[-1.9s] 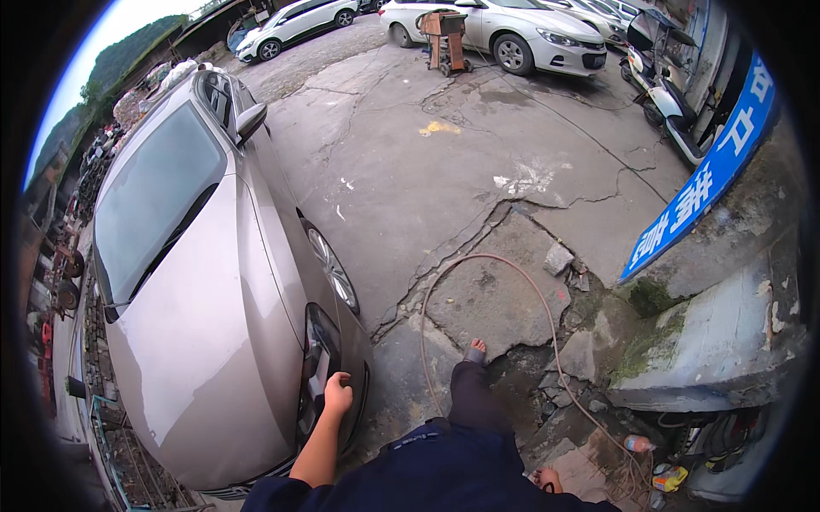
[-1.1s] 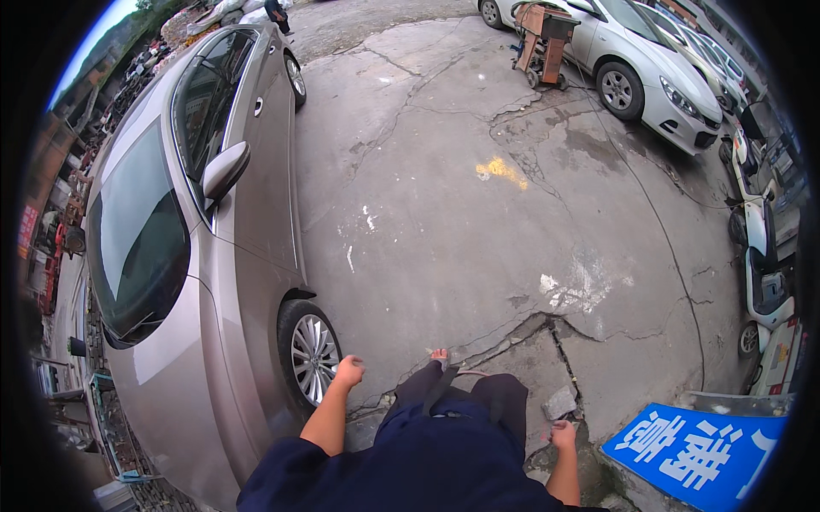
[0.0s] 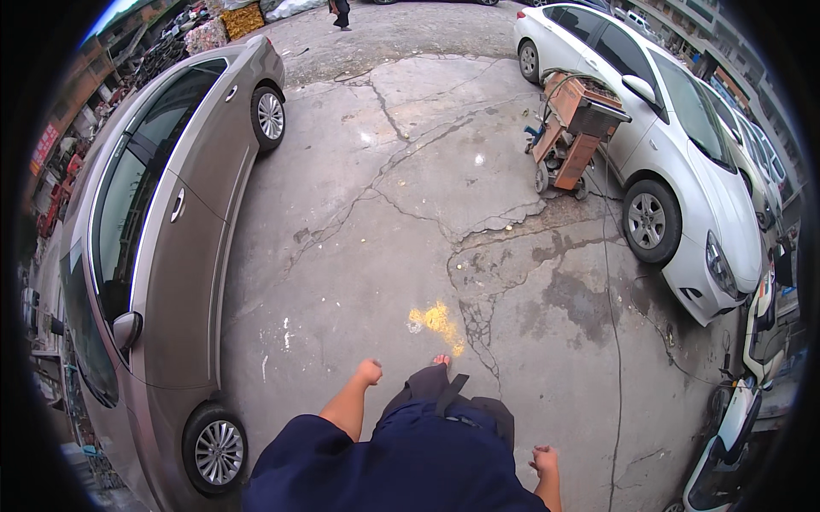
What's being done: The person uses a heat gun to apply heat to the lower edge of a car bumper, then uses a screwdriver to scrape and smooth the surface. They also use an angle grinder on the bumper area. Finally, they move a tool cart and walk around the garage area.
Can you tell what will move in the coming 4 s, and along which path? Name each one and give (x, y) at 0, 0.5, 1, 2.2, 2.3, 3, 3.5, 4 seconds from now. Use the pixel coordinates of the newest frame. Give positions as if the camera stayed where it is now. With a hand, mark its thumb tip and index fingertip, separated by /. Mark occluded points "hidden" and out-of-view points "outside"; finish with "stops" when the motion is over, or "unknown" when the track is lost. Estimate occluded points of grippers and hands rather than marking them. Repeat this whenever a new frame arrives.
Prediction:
left hand: (382, 375)/(382, 370) (427, 298)/(428, 294) (482, 306)/(482, 309) (583, 121)/(580, 115) (586, 122)/(581, 119) (589, 122)/(585, 121) (593, 121)/(590, 120) (576, 211)/(568, 204)
right hand: (534, 454)/(536, 449) (566, 380)/(564, 376) (611, 237)/(609, 232) (648, 165)/(647, 164) (647, 138)/(645, 132) (614, 130)/(613, 131) (620, 132)/(620, 128) (686, 360)/(684, 366)

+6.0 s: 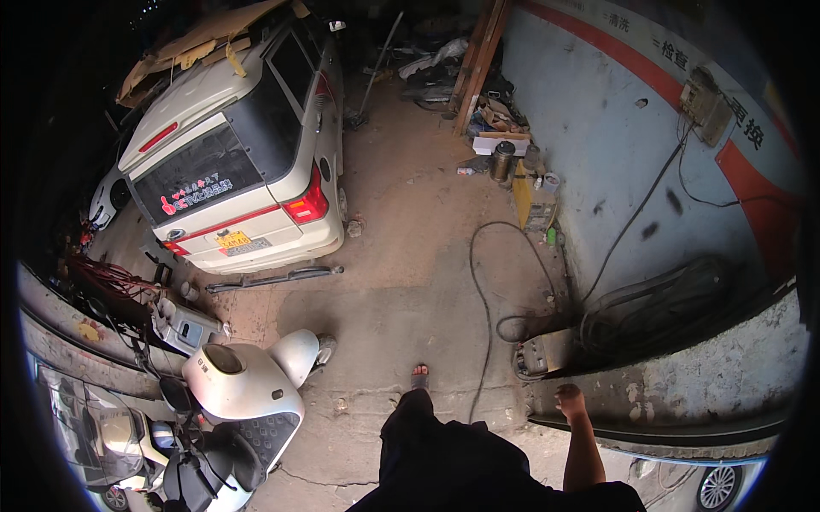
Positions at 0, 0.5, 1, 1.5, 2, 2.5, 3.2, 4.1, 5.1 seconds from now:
left hand: (362, 471)/(362, 469) (347, 272)/(347, 267) (412, 265)/(407, 269) (447, 186)/(443, 183) (452, 197)/(451, 199) (429, 369)/(429, 370) (544, 455)/(543, 454) (531, 453)/(528, 453) outside
right hand: (553, 404)/(552, 397) (526, 417)/(525, 417) (595, 199)/(601, 194) (693, 119)/(700, 105) unknown

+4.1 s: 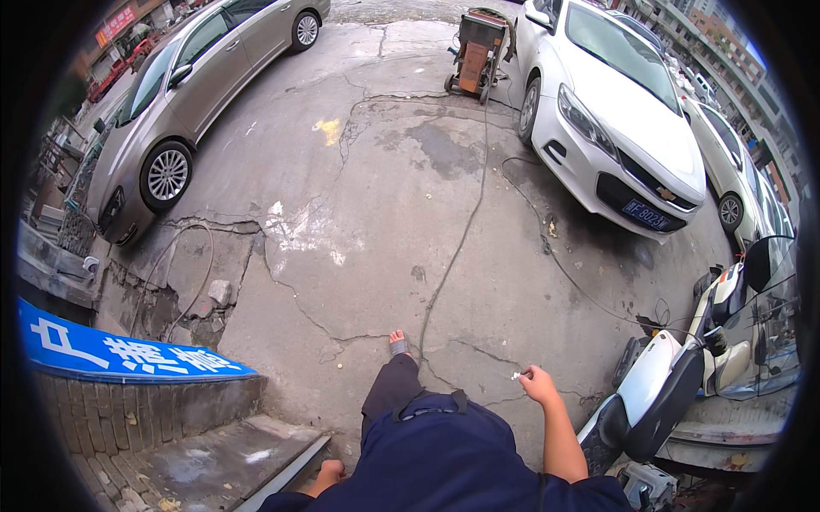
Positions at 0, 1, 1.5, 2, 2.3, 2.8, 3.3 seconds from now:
left hand: (333, 454)/(336, 454) (318, 240)/(315, 243) (364, 86)/(363, 89) (462, 23)/(465, 18) (465, 28)/(464, 27) stops
right hand: (522, 380)/(525, 376) (503, 149)/(503, 152) (506, 137)/(510, 142) (498, 42)/(501, 39) (492, 35)/(492, 35) stops

